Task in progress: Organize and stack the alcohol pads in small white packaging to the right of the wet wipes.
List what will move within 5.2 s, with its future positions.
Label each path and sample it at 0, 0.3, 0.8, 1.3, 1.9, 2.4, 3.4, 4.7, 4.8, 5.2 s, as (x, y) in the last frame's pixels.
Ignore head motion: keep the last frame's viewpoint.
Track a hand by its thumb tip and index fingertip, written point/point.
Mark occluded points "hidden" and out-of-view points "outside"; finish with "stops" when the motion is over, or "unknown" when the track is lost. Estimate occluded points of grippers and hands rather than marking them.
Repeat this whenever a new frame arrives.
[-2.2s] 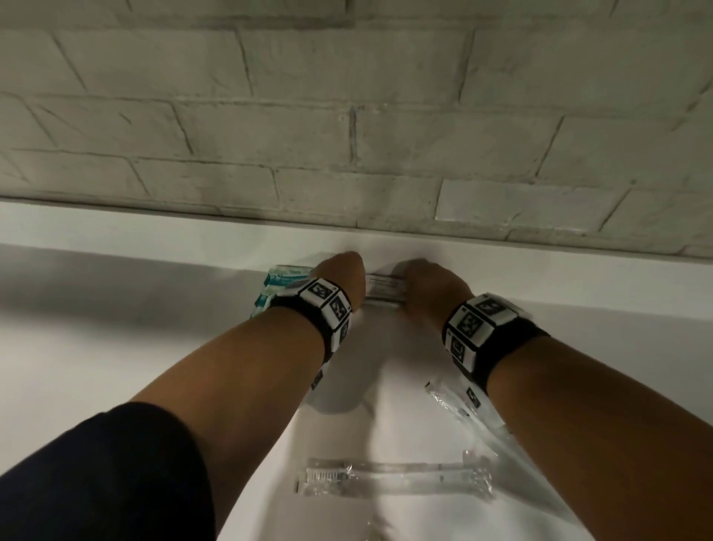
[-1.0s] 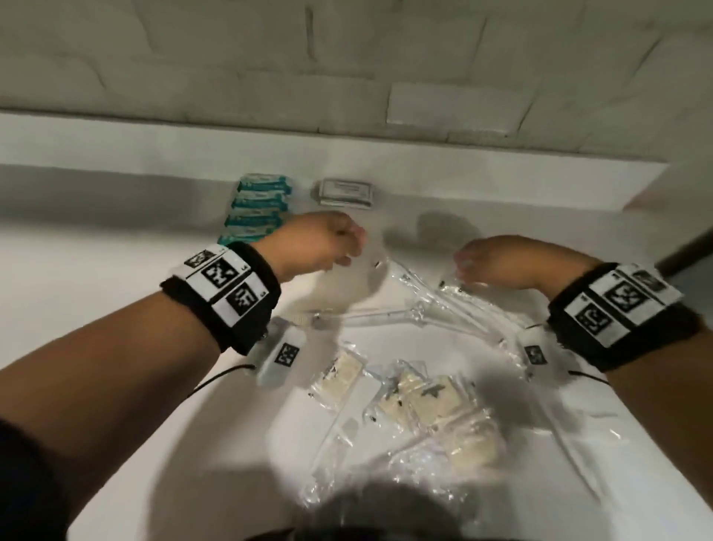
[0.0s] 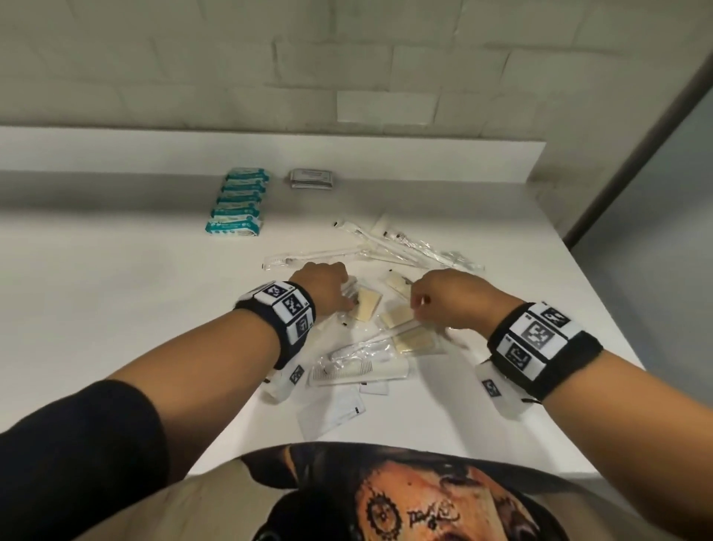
stack of narrow white alcohol pad packets: (332, 409) (332, 409) (332, 409) (341, 388) (355, 360) (383, 281) (398, 269) (392, 233) (397, 230) (419, 215)
left hand: (353, 301)/(343, 277) (350, 303)/(336, 299) (312, 292)/(319, 279) (346, 426)/(336, 373) (360, 392)/(346, 365) (396, 303)/(373, 286) (418, 277)/(405, 262) (387, 217)/(411, 217) (401, 221)/(418, 214) (439, 232)/(446, 207)
right hand: (418, 311)/(414, 306) (408, 306)/(405, 299) (396, 355)/(392, 347) (393, 358)/(379, 340) (406, 326)/(409, 322) (498, 280)/(509, 284) (457, 277)/(466, 272) (393, 228)/(390, 218) (402, 231)/(402, 221) (445, 220)/(458, 207)

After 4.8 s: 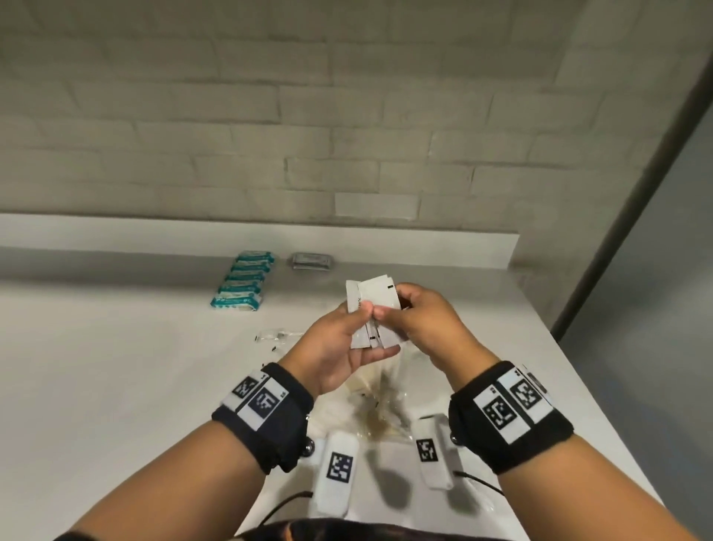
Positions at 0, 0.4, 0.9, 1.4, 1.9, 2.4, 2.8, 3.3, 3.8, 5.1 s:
stack of narrow white alcohol pad packets: (373, 309) (394, 297) (396, 289) (389, 295) (387, 291) (381, 303) (360, 287) (351, 294) (308, 306) (272, 284)
left hand: (371, 302)/(387, 295) (404, 312)/(410, 291) (411, 306)/(415, 283) (405, 298)/(416, 292) (404, 299)/(411, 290) (391, 308)/(409, 314) (368, 284)/(378, 297) (352, 292)/(364, 300) (312, 324)/(314, 315) (300, 280)/(301, 282)
right hand: (373, 310)/(374, 301) (409, 301)/(421, 291) (429, 293)/(414, 284) (428, 287)/(430, 272) (435, 307)/(408, 292) (421, 319)/(414, 286) (407, 285)/(398, 276) (358, 292)/(351, 279) (318, 300)/(321, 279) (273, 340)/(297, 226)

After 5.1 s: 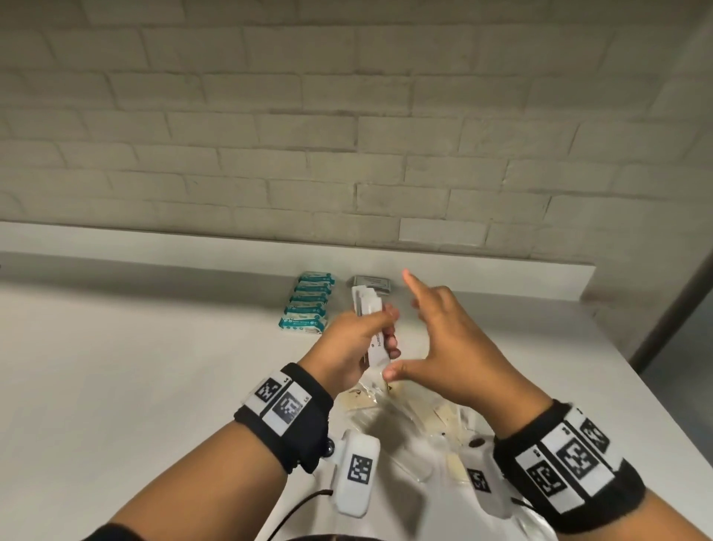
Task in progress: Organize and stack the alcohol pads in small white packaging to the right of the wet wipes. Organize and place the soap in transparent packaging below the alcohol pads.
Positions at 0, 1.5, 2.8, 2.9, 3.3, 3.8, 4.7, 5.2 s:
bunch of cream soap bars in clear wrappers: (412, 411) (412, 411) (412, 411) (412, 411) (412, 411) (412, 411) (373, 406) (366, 400)
left hand: (397, 314)/(399, 317) (377, 304)/(365, 291) (370, 319)/(366, 311) (370, 319)/(366, 312) (375, 305)/(369, 296) (392, 404)/(401, 383) (376, 430)/(368, 394) (376, 430)/(361, 401)
right hand: (379, 379)/(405, 263) (386, 335)/(389, 337) (378, 321)/(377, 306) (378, 322)/(377, 306) (411, 311)/(412, 298) (424, 424)/(435, 389) (472, 415)/(484, 402) (495, 434)/(498, 401)

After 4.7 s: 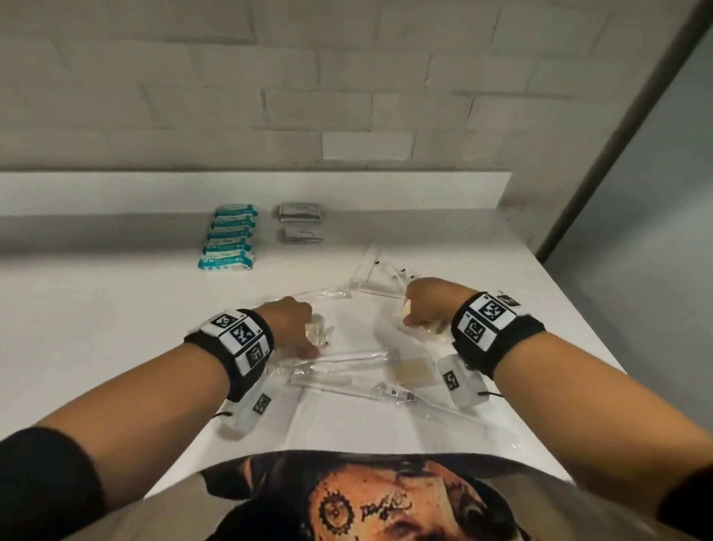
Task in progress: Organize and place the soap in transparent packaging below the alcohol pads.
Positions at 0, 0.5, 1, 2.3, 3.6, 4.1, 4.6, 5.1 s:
bunch of cream soap bars in clear wrappers: (315, 332) (311, 329) (327, 303) (278, 254) (189, 284) (141, 281) (149, 273) (140, 274)
left hand: (318, 352)/(307, 320) (318, 352)/(300, 328) (337, 315)/(317, 306) (292, 245)/(296, 234) (179, 293)/(183, 261) (130, 286)/(147, 273) (142, 274)/(154, 261) (138, 283)/(134, 266)
right hand: (407, 321)/(417, 308) (428, 334)/(429, 305) (427, 382)/(415, 349) (293, 256)/(305, 256) (195, 274)/(198, 272) (199, 335)/(203, 334) (156, 271)/(161, 270) (155, 258)/(153, 240)

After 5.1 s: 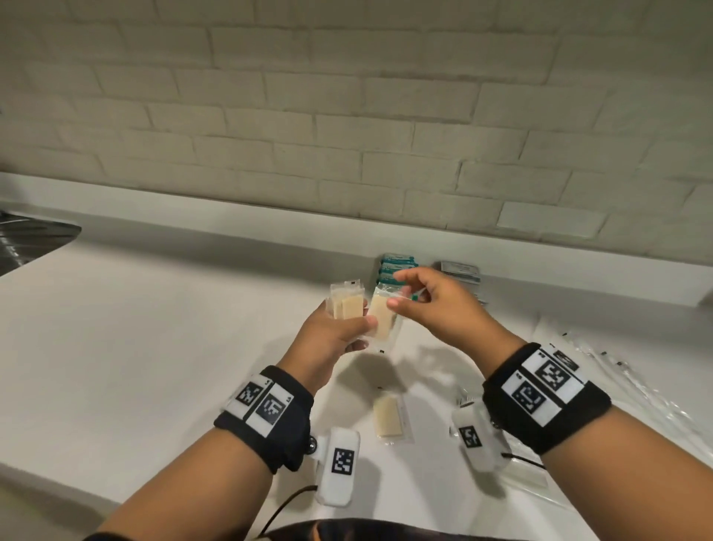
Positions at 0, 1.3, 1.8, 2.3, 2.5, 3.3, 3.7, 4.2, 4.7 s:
bunch of cream soap bars in clear wrappers: (359, 309) (340, 323) (334, 316) (321, 333) (318, 319) (323, 326) (330, 324) (315, 330) (324, 343)
left hand: (377, 320)/(368, 303) (346, 316)/(360, 312) (352, 328)/(338, 312) (324, 319)/(335, 309) (324, 317)/(333, 306) (340, 317)/(342, 315) (342, 330)/(335, 309) (332, 320)/(331, 320) (324, 341)/(334, 323)
right hand: (391, 300)/(389, 283) (354, 339)/(368, 335) (379, 319)/(386, 309) (402, 314)/(397, 318) (380, 375)/(376, 374) (363, 323)/(365, 320) (360, 319)/(361, 302) (379, 320)/(381, 325) (365, 366)/(364, 359)

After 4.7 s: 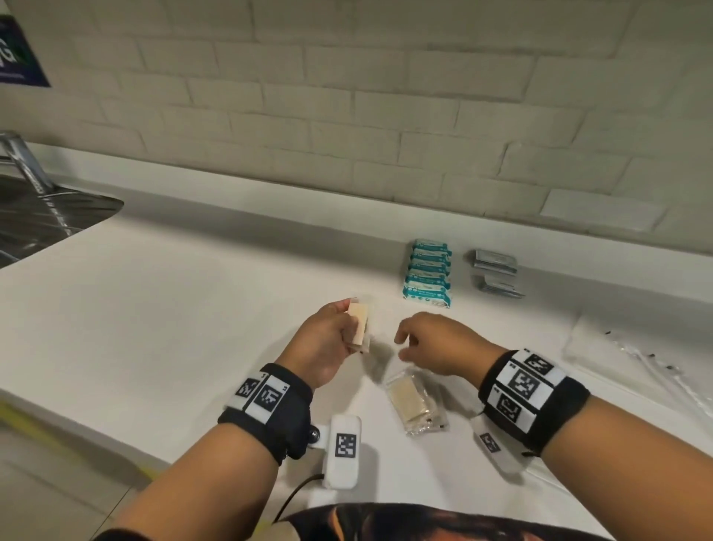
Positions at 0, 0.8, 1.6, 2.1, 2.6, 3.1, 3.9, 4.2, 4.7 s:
bunch of cream soap bars in clear wrappers: (358, 325) (394, 345) (397, 402) (403, 356) (414, 362) (415, 359) (466, 315) (507, 328) (489, 304)
left hand: (358, 323)/(368, 306) (380, 333)/(383, 326) (384, 400)/(380, 410) (388, 374)/(388, 360) (399, 376)/(401, 324) (413, 382)/(414, 326) (461, 328)/(470, 330) (500, 334)/(500, 338) (489, 304)/(484, 317)
right hand: (397, 351)/(396, 344) (394, 320)/(397, 322) (402, 388)/(420, 404) (405, 373)/(416, 343) (423, 389)/(423, 345) (423, 378)/(417, 343) (466, 335)/(467, 333) (513, 329)/(518, 340) (493, 312)/(499, 319)

